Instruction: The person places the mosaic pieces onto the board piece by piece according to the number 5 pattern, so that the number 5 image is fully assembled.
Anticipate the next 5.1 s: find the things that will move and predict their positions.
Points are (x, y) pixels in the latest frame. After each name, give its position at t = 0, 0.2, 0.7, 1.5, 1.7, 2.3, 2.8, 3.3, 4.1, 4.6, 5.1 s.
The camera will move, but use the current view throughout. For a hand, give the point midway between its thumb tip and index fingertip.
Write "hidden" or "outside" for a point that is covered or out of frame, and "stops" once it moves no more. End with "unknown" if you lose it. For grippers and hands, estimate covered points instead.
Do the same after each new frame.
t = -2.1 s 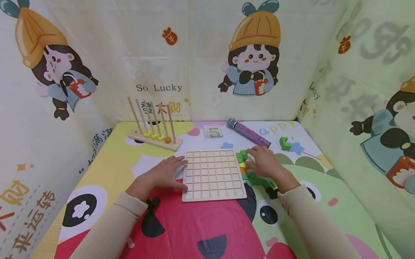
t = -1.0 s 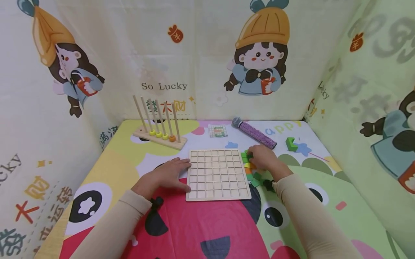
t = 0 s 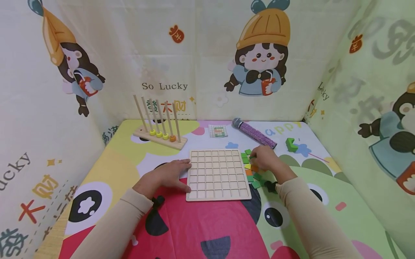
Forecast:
dark green mosaic piece: (253, 160) (253, 160) (246, 160) (226, 156) (220, 157) (209, 159) stops
right hand: (251, 160) (250, 159) (243, 156) (227, 156) (221, 156) (209, 157) (208, 159) (208, 158) (226, 161) (245, 163) (261, 165)

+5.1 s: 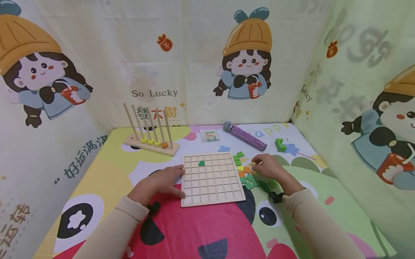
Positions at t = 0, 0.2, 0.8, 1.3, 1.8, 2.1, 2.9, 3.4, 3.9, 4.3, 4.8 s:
orange square mosaic piece: (255, 169) (255, 169) (255, 168) (251, 166) (240, 166) (231, 165) (209, 168) (203, 168) stops
right hand: (252, 166) (256, 168) (258, 170) (253, 168) (241, 166) (232, 166) (210, 168) (203, 168) (201, 168) (201, 169) (213, 166)

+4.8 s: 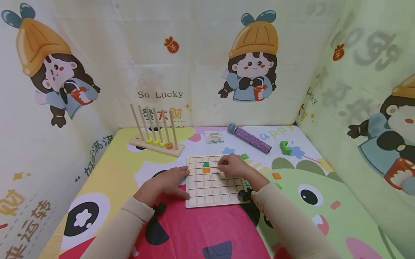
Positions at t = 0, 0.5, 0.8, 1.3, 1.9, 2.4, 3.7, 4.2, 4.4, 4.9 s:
orange square mosaic piece: hidden hidden hidden (251, 172) (251, 171) (251, 171) (209, 171) (206, 175) stops
right hand: (217, 168) (235, 167) (245, 168) (250, 173) (251, 174) (251, 173) (210, 172) (206, 176) stops

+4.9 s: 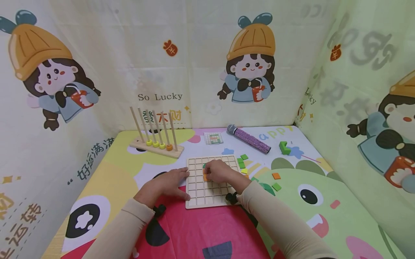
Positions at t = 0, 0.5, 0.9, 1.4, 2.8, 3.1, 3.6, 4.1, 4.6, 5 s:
orange square mosaic piece: hidden hidden hidden hidden (246, 177) (246, 177) (246, 177) (245, 174) (234, 173) (223, 173)
right hand: (205, 178) (207, 175) (217, 172) (232, 169) (247, 180) (247, 179) (247, 178) (246, 176) (235, 174) (224, 173)

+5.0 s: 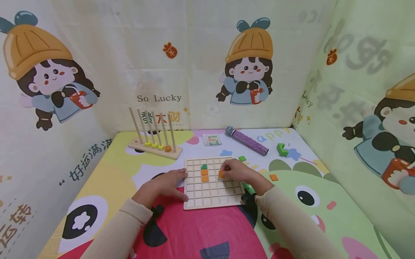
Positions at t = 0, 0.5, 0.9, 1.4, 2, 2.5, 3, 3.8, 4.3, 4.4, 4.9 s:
orange square mosaic piece: (221, 174) (213, 176) stops
right hand: (222, 175) (214, 177) (212, 178) (212, 178) (219, 177) (237, 176) (255, 175) (275, 179) stops

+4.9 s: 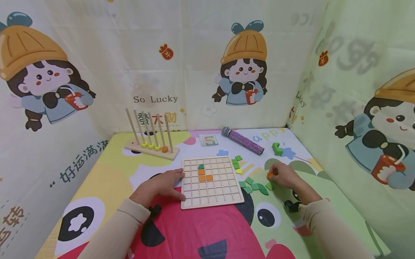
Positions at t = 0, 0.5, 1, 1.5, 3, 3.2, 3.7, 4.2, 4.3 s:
orange square mosaic piece: (270, 176) (258, 172) (243, 175) (227, 176) (216, 177) stops
right hand: (271, 178) (258, 176) (244, 177) (228, 176) (216, 177) (216, 176) (223, 167) (238, 158) (240, 159)

